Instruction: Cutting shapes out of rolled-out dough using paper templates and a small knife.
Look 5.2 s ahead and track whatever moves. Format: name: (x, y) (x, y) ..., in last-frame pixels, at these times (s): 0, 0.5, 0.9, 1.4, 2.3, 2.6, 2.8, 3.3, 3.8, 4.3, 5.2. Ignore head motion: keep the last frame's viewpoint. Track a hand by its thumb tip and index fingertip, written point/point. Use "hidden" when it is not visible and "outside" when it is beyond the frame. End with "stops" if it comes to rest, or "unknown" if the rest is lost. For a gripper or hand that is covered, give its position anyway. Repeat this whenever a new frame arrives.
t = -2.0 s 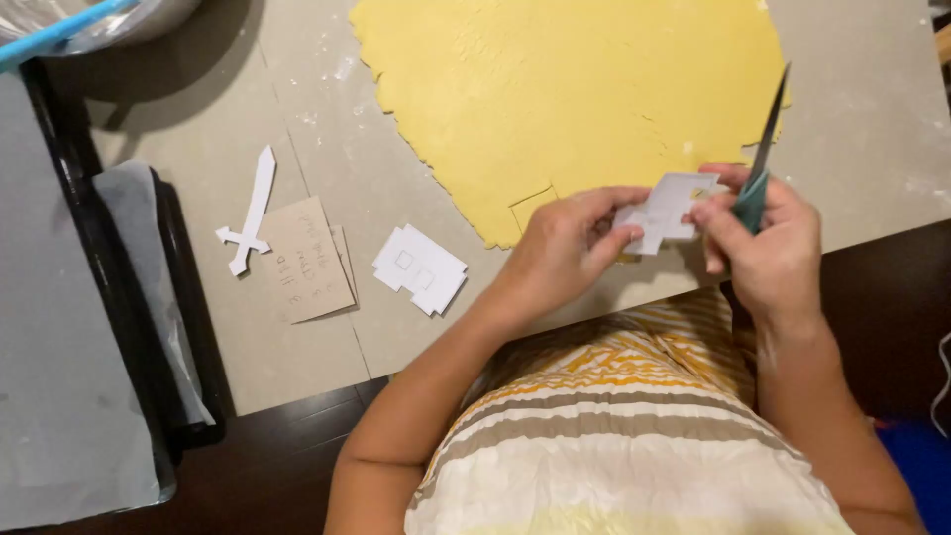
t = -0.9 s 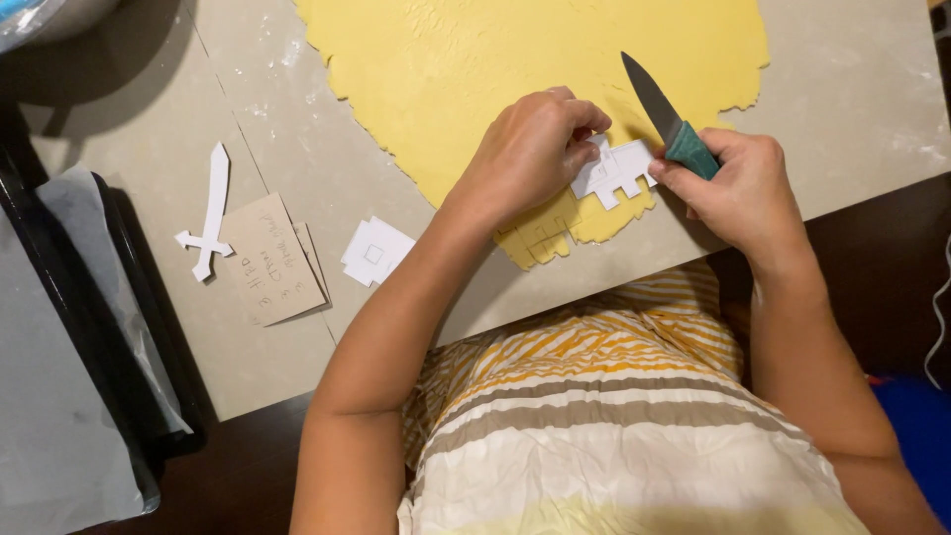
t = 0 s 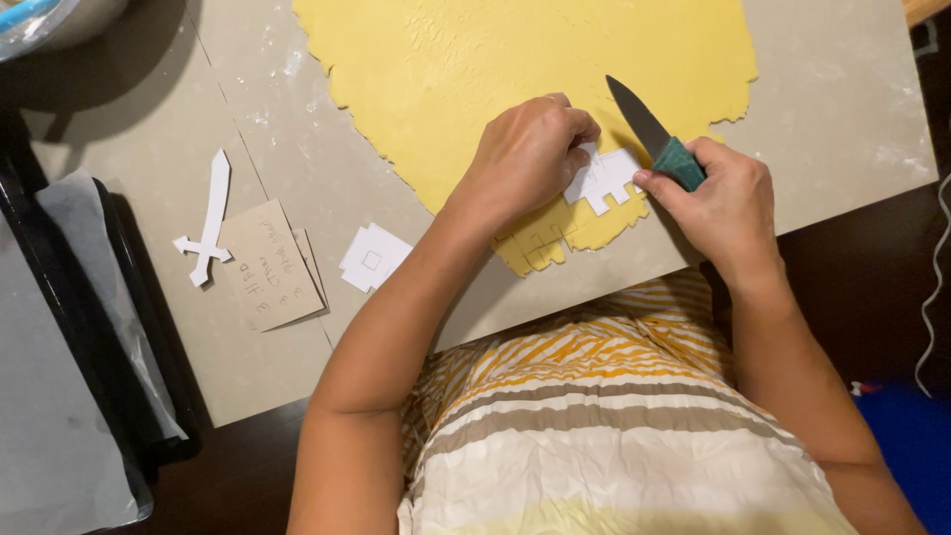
small knife with green handle: (663, 146) (660, 148) (662, 147) (660, 139) (526, 102) (519, 106) (512, 118) (510, 100) (510, 105) (629, 94) (652, 104)
blocky animal-shaped paper template: (602, 175) (600, 178) (601, 177) (591, 162) (593, 153) (590, 154) (585, 156) (583, 157) (583, 156) (608, 159) (614, 163)
left hand: (577, 156)/(587, 139) (579, 153)/(588, 138) (577, 152)/(588, 140) (659, 259)/(619, 179) (690, 259)/(647, 146) (689, 257)/(653, 140) (690, 257)/(653, 138) (692, 249)/(660, 136) (690, 246)/(660, 136) (688, 257)/(638, 180) (683, 253)/(635, 169)
right hand: (639, 177)/(672, 168) (634, 177)/(667, 170) (633, 178)/(667, 170) (639, 172)/(676, 158) (562, 124)/(541, 132) (559, 121)/(531, 131) (553, 130)/(535, 134) (548, 108)/(536, 99) (533, 76)/(528, 63) (693, 77)/(632, 74) (736, 99)/(668, 83)

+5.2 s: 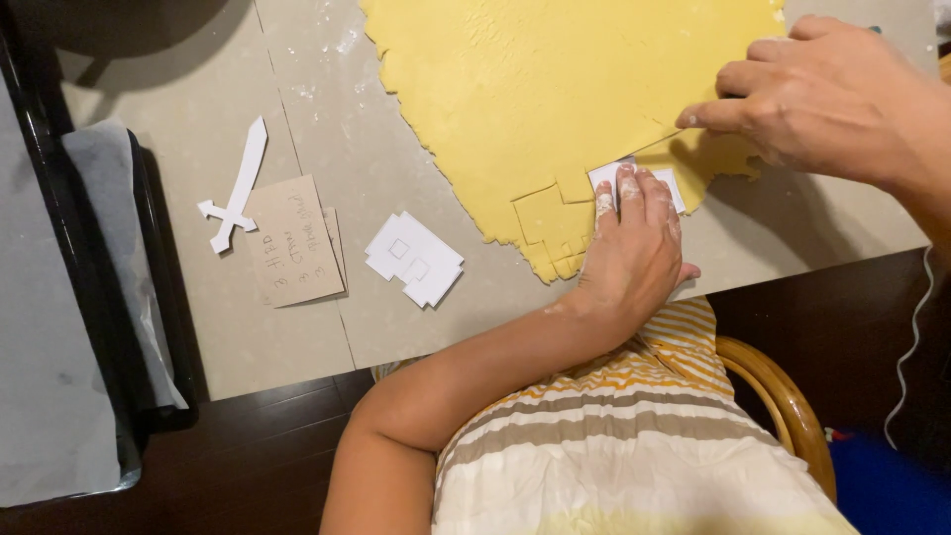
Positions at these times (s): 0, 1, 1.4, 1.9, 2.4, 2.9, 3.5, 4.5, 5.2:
small knife with green handle: (678, 132) (717, 207) (699, 191) (736, 156) (755, 161) (757, 220) (716, 250) (714, 231) (707, 217)
blocky animal-shaped paper template: (636, 183) (648, 189) (648, 192) (649, 191) (650, 192) (643, 195) (647, 196) (658, 203) (665, 206)
left hand: (691, 274)/(655, 190) (660, 266)/(649, 198) (655, 269)/(648, 198) (654, 273)/(648, 202) (653, 272)/(653, 200) (658, 280)/(672, 201) (656, 275)/(673, 200) (631, 219)/(652, 221) (635, 209)/(642, 219)
right hand: (756, 137)/(695, 115) (733, 232)/(735, 198) (731, 215)/(737, 200) (778, 159)/(739, 146) (801, 161)/(769, 149) (765, 246)/(770, 215) (720, 274)/(728, 240) (747, 240)/(725, 224) (755, 223)/(714, 210)

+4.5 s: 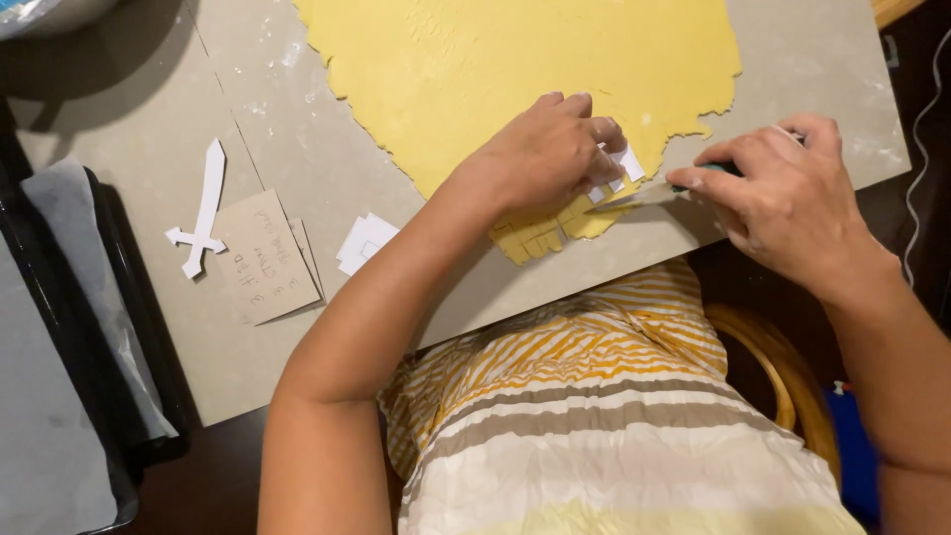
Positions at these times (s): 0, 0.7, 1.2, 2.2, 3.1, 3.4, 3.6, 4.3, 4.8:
small knife with green handle: (672, 187) (670, 174) (681, 160) (715, 150) (679, 239) (678, 243) (678, 248) (680, 248) (670, 249)
left hand: (590, 186)/(612, 185) (593, 175)/(602, 184) (608, 170)/(618, 182) (608, 172)/(625, 182) (599, 184)/(657, 115) (598, 190)/(654, 115) (597, 191)/(653, 120) (597, 199)/(649, 130) (596, 203)/(647, 128)
right hand: (706, 192)/(680, 178) (718, 173)/(674, 166) (725, 157)/(684, 146) (758, 153)/(717, 141) (685, 259)/(689, 230) (684, 262)/(688, 233) (683, 266)/(688, 238) (684, 265)/(690, 236) (675, 267)/(684, 238)

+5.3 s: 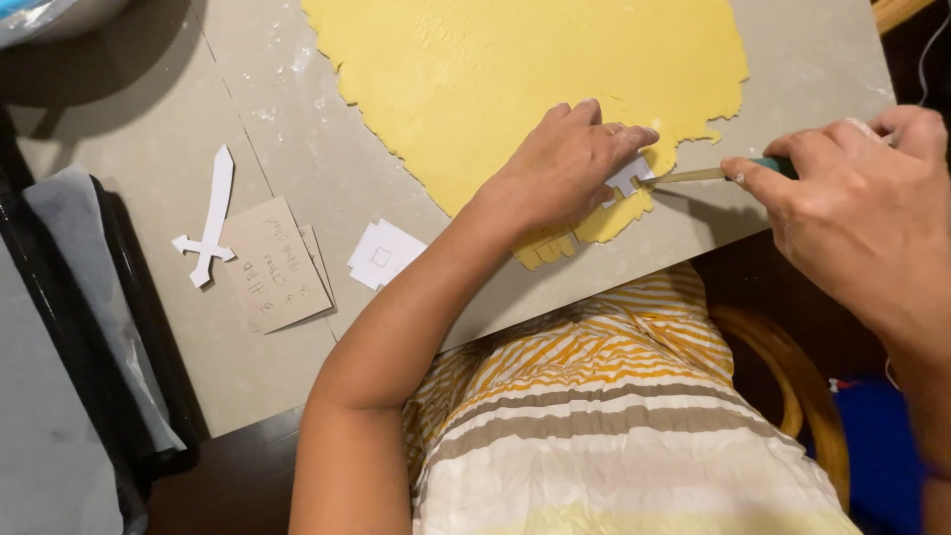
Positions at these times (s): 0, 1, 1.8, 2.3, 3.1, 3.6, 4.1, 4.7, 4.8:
small knife with green handle: (728, 172) (714, 171) (670, 255) (664, 257) (702, 168) (702, 200) (686, 255) (676, 254) (675, 253)
left hand: (604, 195)/(651, 131) (602, 191)/(648, 129) (612, 191)/(655, 119) (609, 187)/(654, 121) (610, 176)/(620, 183) (613, 178)/(613, 188) (615, 189)/(620, 176) (606, 192)/(623, 179) (606, 193)/(623, 178)
right hand: (772, 180)/(734, 163) (758, 187)/(721, 153) (678, 270)/(686, 250) (666, 275)/(677, 255) (739, 172)/(710, 162) (739, 222)/(727, 210) (686, 276)/(694, 248) (676, 271)/(684, 246) (675, 272)/(683, 244)

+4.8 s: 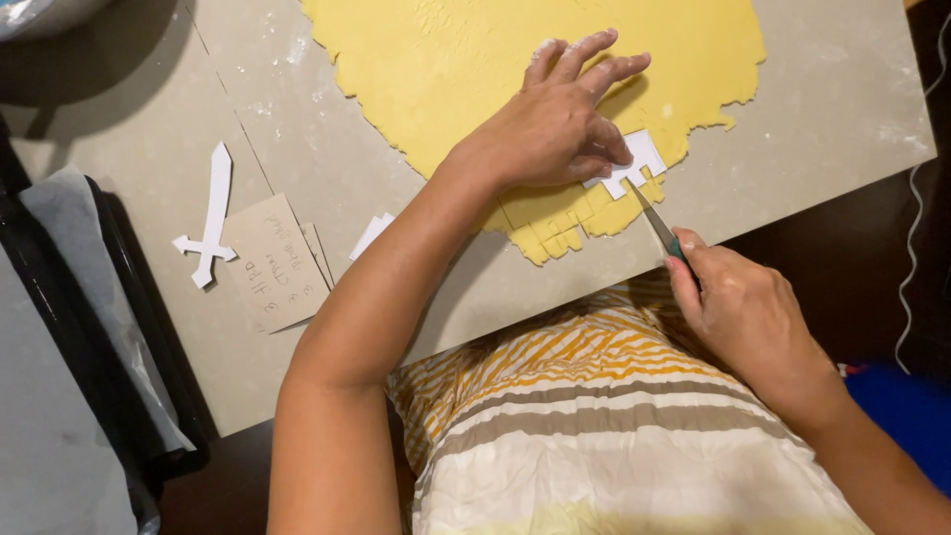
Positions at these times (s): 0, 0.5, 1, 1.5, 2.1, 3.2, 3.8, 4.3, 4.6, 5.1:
small knife with green handle: (672, 245) (683, 264) (696, 182) (683, 177) (674, 260) (650, 254) (787, 215) (775, 119) (779, 133) (779, 133)
blocky animal-shaped paper template: (627, 162) (626, 164) (621, 166) (617, 165) (623, 168) (628, 168) (616, 160) (613, 142) (657, 128) (676, 249)
left hand: (602, 184)/(619, 169) (598, 183)/(619, 167) (589, 185)/(622, 166) (586, 184)/(618, 164) (591, 188)/(621, 168) (593, 187)/(624, 169) (583, 189)/(604, 127) (577, 171)/(558, 145) (594, 152)/(587, 152) (624, 244)/(615, 247)
right hand: (671, 264)/(679, 236) (687, 283)/(689, 247) (722, 193)/(689, 179) (705, 190)/(667, 171) (672, 286)/(683, 256) (647, 274)/(663, 259) (777, 236)/(804, 211) (750, 156)/(795, 118) (733, 169)/(761, 128) (727, 232)/(726, 219)

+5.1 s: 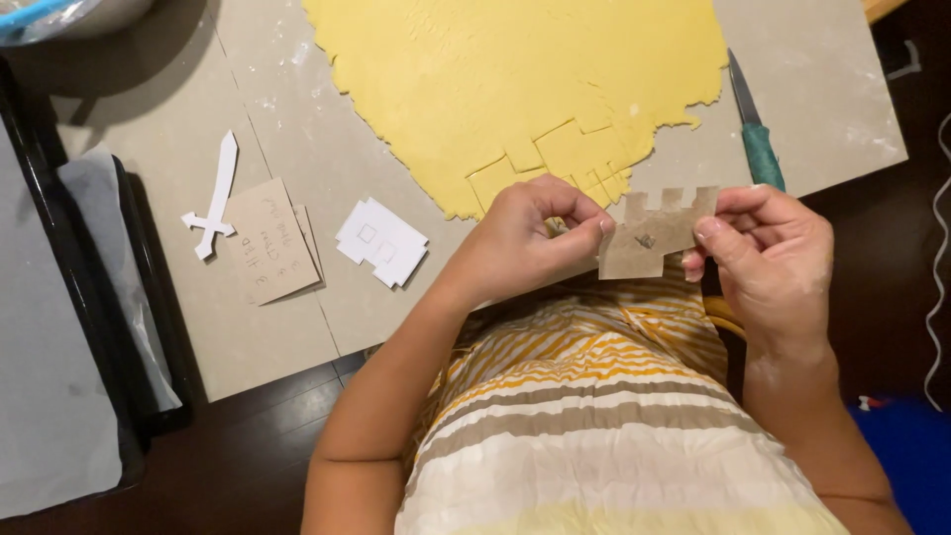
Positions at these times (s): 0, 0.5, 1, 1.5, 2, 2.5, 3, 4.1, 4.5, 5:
small knife with green handle: (753, 125) (753, 125) (753, 125) (753, 125) (753, 125) (688, 201) (671, 200) (787, 188) (695, 50) (748, 13)
blocky animal-shaped paper template: (654, 233) (642, 271) (703, 170) (662, 60) (661, 69) (661, 69) (661, 69) (661, 69) (654, 79) (668, 78)
left hand: (603, 229)/(597, 234) (640, 224)/(643, 217) (650, 193)/(666, 142) (521, 166)/(524, 133) (544, 185)/(547, 154) (502, 312)/(519, 290) (491, 303)/(508, 290) stops
right hand: (710, 223)/(710, 210) (677, 316)/(722, 294) (732, 170)/(735, 151) (724, 60)/(702, 49) (715, 93)/(738, 54) (705, 241)/(703, 206) (684, 236)/(686, 201) (806, 230)/(809, 193) (670, 101)/(711, 35) (701, 54)/(711, 50)

